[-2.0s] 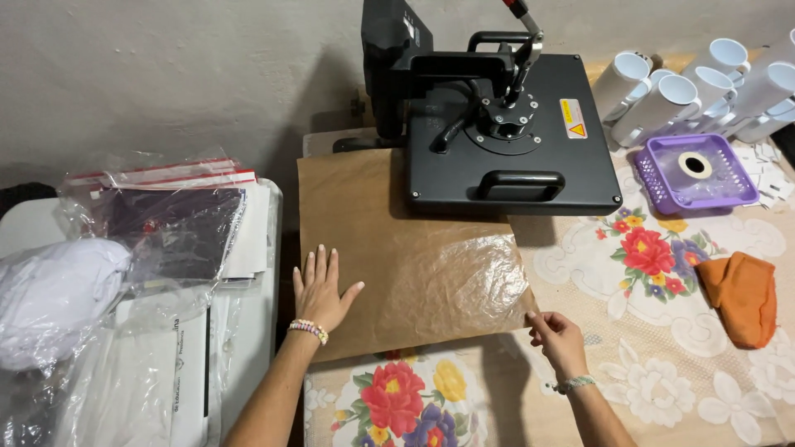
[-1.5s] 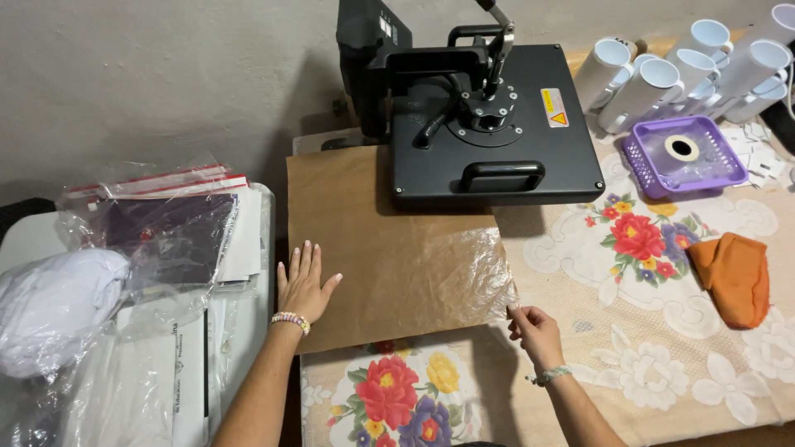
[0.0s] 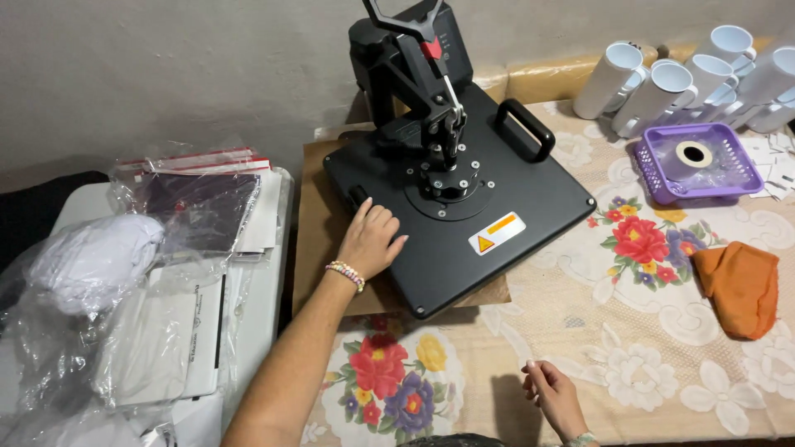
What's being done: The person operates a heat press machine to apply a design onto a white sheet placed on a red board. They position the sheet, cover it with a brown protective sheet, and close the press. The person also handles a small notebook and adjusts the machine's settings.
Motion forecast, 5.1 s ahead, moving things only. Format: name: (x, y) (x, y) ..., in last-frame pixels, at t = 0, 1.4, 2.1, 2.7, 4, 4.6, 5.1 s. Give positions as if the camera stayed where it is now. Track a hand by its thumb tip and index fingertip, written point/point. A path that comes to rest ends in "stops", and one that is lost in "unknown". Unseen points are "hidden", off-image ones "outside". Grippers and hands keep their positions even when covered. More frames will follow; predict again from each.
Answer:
black swing-away heat press with red handle: (447, 186) (405, 203) (394, 199) (388, 198) (374, 178) (373, 188) (366, 217)
left hand: (406, 237)/(395, 233) (316, 203)/(306, 169) (313, 204)/(304, 173) (343, 206)/(350, 180) (410, 255)/(416, 233) (408, 259)/(414, 238) (415, 264)/(415, 252)
right hand: (529, 364)/(522, 378) (354, 14)/(388, 4) (374, 203)/(398, 172) (402, 273)/(413, 243) (458, 87)/(461, 92) (454, 73)/(457, 82) (394, 314)/(398, 271)

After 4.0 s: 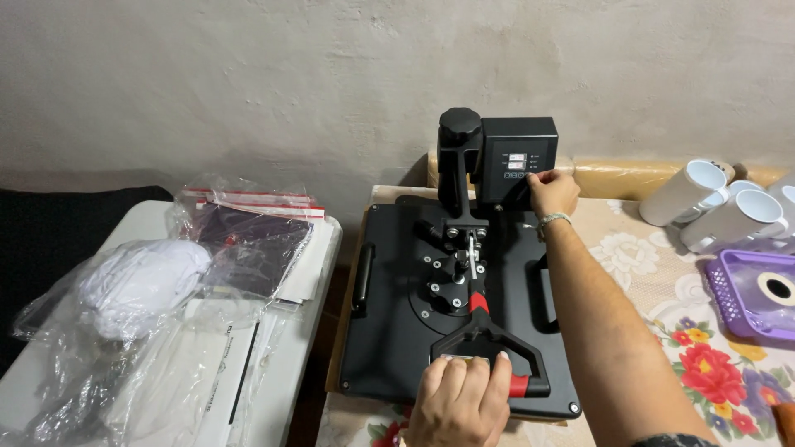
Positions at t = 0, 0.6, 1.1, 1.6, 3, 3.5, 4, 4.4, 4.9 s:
black swing-away heat press with red handle: (460, 281) (456, 287) (456, 296) (452, 295) (449, 290) (448, 291) (448, 293) (456, 294) (456, 294)
small spiral notebook: hidden hidden outside outside outside outside outside (329, 432) (393, 433)
left hand: (495, 383)/(503, 357) (491, 387)/(500, 362) (502, 399)/(499, 378) (490, 388)/(490, 365) unknown
right hand: (531, 175)/(534, 180) (553, 181)/(554, 189) outside/(487, 409) outside/(492, 384) (470, 390)/(491, 372) (477, 388)/(500, 367) (476, 391)/(498, 372) outside/(371, 430) outside/(409, 440)

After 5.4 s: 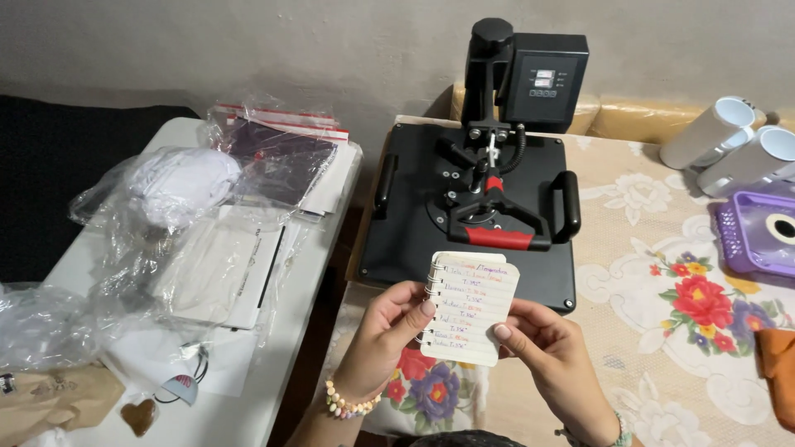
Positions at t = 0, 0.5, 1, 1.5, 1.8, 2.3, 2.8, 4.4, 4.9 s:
small spiral notebook: (470, 308) (520, 326) (540, 329) (494, 320) (475, 313) (523, 314) (528, 305) hidden hidden
left hand: (432, 305)/(448, 297) (508, 328)/(517, 313) (532, 327)/(539, 317) (472, 323)/(483, 310) (446, 315)/(459, 302) (505, 334)/(511, 292) (522, 349)/(511, 289) unknown
right hand: (497, 329)/(489, 305) (560, 348)/(546, 322) (584, 356)/(569, 325) (531, 343)/(520, 316) (509, 335)/(499, 312) (560, 341)/(550, 310) (572, 333)/(558, 304) (471, 233)/(475, 220) (460, 239)/(462, 218)

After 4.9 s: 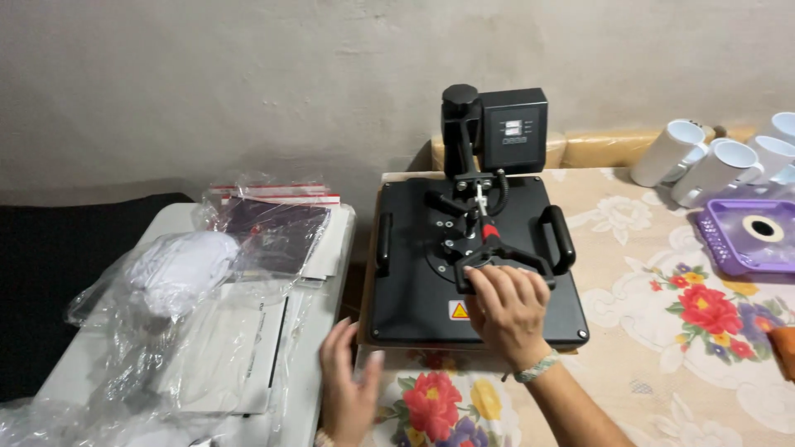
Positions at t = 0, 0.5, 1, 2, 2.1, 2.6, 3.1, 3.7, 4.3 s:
left hand: (369, 361)/(345, 335) (562, 276)/(526, 281) (569, 293)/(513, 298) (558, 286)/(512, 293) stops
right hand: (471, 290)/(469, 270) (518, 304)/(508, 285) (558, 289)/(570, 259) (545, 236)/(554, 230) (545, 237)/(553, 231) (543, 235)/(554, 234) (532, 237)/(533, 219) (534, 229)/(536, 234) (534, 235)/(553, 204)

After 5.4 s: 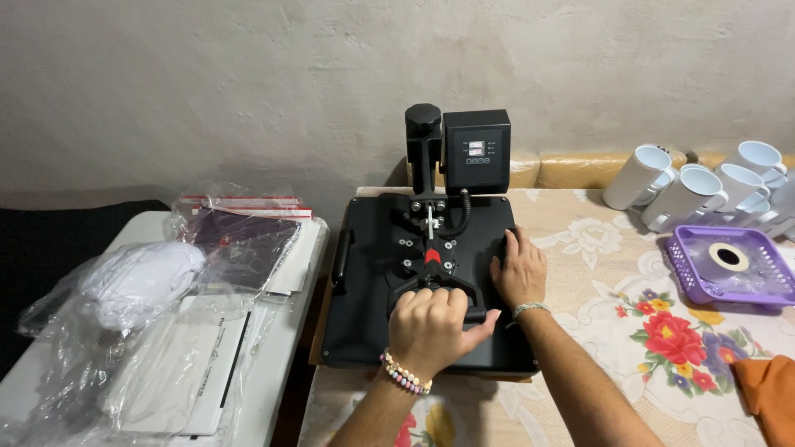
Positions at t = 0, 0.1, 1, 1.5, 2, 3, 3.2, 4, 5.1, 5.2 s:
right hand: (494, 260)/(508, 232) (495, 260)/(508, 233) (498, 263)/(507, 235) (498, 262)/(507, 235) (498, 264)/(507, 234) (501, 262)/(522, 231) (503, 263)/(520, 234) (505, 254)/(518, 245) stops

